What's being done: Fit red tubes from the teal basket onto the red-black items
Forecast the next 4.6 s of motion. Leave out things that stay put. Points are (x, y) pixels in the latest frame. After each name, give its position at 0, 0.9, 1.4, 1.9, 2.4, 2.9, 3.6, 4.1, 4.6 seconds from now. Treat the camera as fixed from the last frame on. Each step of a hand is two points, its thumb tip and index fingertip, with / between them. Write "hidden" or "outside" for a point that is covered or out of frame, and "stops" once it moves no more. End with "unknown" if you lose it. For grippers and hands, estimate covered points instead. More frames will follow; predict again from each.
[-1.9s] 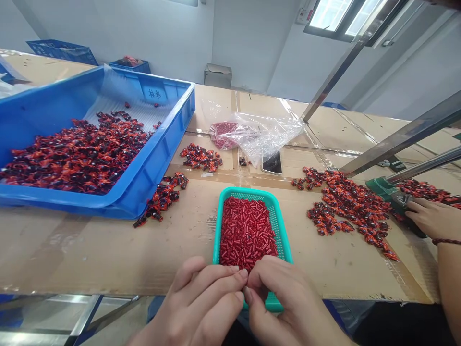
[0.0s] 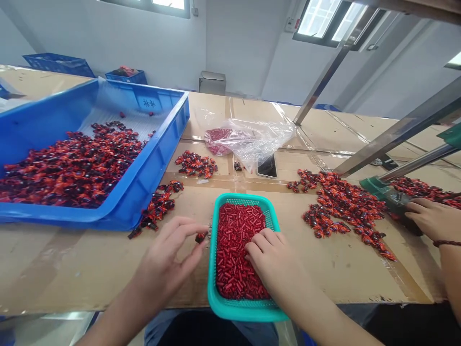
red-black plastic item: hidden hidden hidden hidden (194, 200) (209, 263) (224, 296) (243, 333) hidden
left hand: (199, 238)/(208, 232) (222, 315)/(243, 297) (233, 338)/(253, 318) (187, 187)/(183, 178) (194, 201)/(198, 200) (205, 267)/(209, 254) (216, 291)/(205, 338) unknown
right hand: (251, 243)/(249, 257) (230, 290)/(243, 301) (236, 311)/(234, 310) (313, 217)/(316, 211) (246, 246)/(246, 253) (242, 266)/(236, 264) (228, 304)/(234, 309) outside (299, 226)/(301, 220)

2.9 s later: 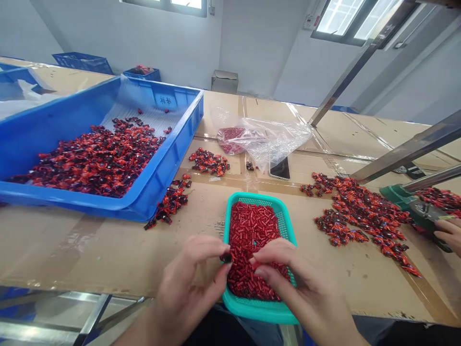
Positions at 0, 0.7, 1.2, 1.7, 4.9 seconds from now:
red-black plastic item: (226, 258) (242, 290) (264, 328) hidden hidden
left hand: (221, 261)/(228, 248) (234, 285)/(225, 328) unknown
right hand: (260, 264)/(254, 261) (248, 299)/(254, 304) outside (315, 230)/(315, 225) (322, 222)/(323, 221)

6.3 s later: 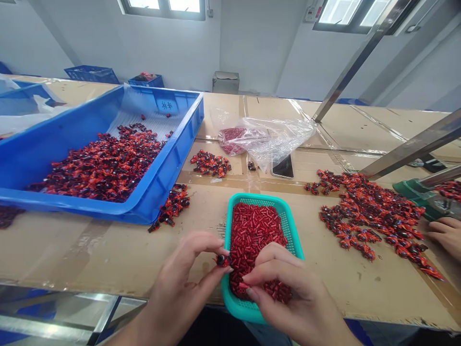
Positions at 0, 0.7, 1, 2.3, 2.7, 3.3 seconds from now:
red-black plastic item: (223, 260) (230, 275) (234, 281) (260, 317) hidden hidden
left hand: (221, 259)/(223, 247) (211, 282)/(234, 270) (216, 288)/(236, 271) (234, 306)/outside (238, 306)/outside (195, 203)/(196, 201)
right hand: (249, 278)/(243, 282) (242, 276)/(241, 295) (244, 274)/(244, 295) (271, 343)/(250, 344) (253, 320)/(239, 327) unknown

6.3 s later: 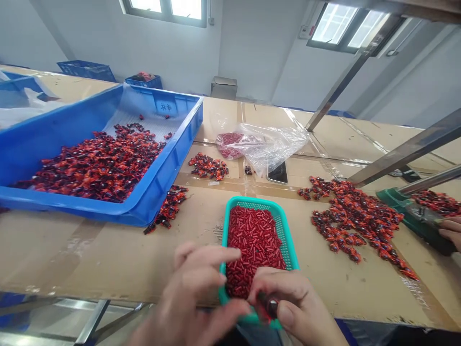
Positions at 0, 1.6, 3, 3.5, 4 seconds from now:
red-black plastic item: hidden (230, 247) (247, 331) (294, 248) hidden
left hand: (233, 286)/(222, 281) (228, 250)/(218, 244) (251, 337)/(224, 301) unknown
right hand: (276, 319)/(250, 320) (261, 263)/(258, 265) outside/(231, 324) (285, 261)/(284, 247) unknown

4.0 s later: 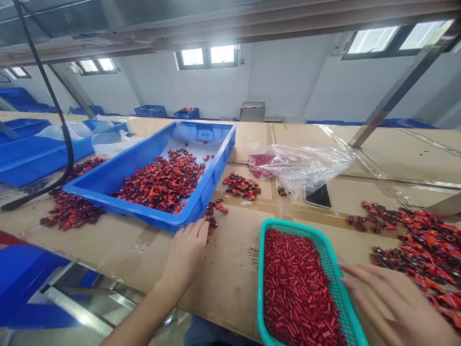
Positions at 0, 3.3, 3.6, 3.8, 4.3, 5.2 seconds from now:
red-black plastic item: hidden (197, 245) (223, 268) (268, 299) (291, 309) (303, 331)
left hand: (201, 233)/(210, 227) (200, 248)/(198, 241) (220, 272)/(223, 258) (273, 302)/(269, 293) (286, 302)/(289, 307) (289, 321)/outside

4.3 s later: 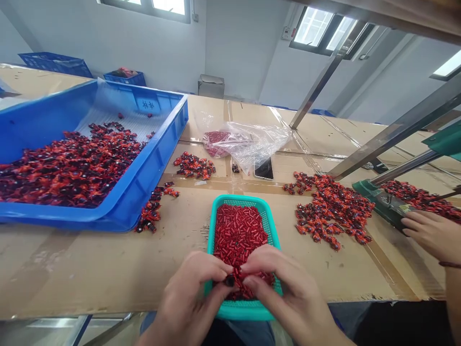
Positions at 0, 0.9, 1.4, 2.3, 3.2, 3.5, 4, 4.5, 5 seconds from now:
red-black plastic item: (230, 281) (238, 298) (257, 315) hidden hidden hidden hidden hidden hidden
red-black plastic item: hidden hidden hidden (164, 240) (192, 261) (206, 272) (222, 300) (228, 305) (235, 315)
small red tube: hidden hidden hidden hidden hidden (234, 284) (229, 304) (237, 306) (241, 319)
left hand: (226, 275)/(228, 280) (228, 292)/(223, 329) (228, 314)/(248, 307) (152, 239)/(165, 236) (203, 259)/(217, 256) (199, 254)/(221, 271) (221, 308)/(216, 303) (215, 307)/(214, 335) (220, 296)/(225, 315)
right hand: (246, 276)/(242, 275) (241, 309)/(240, 306) (257, 331)/(238, 306) (234, 259)/(229, 260) (246, 270)/(245, 284) (243, 281)/(235, 290) (238, 292)/(226, 295) (242, 295)/(232, 300) outside/(226, 280)

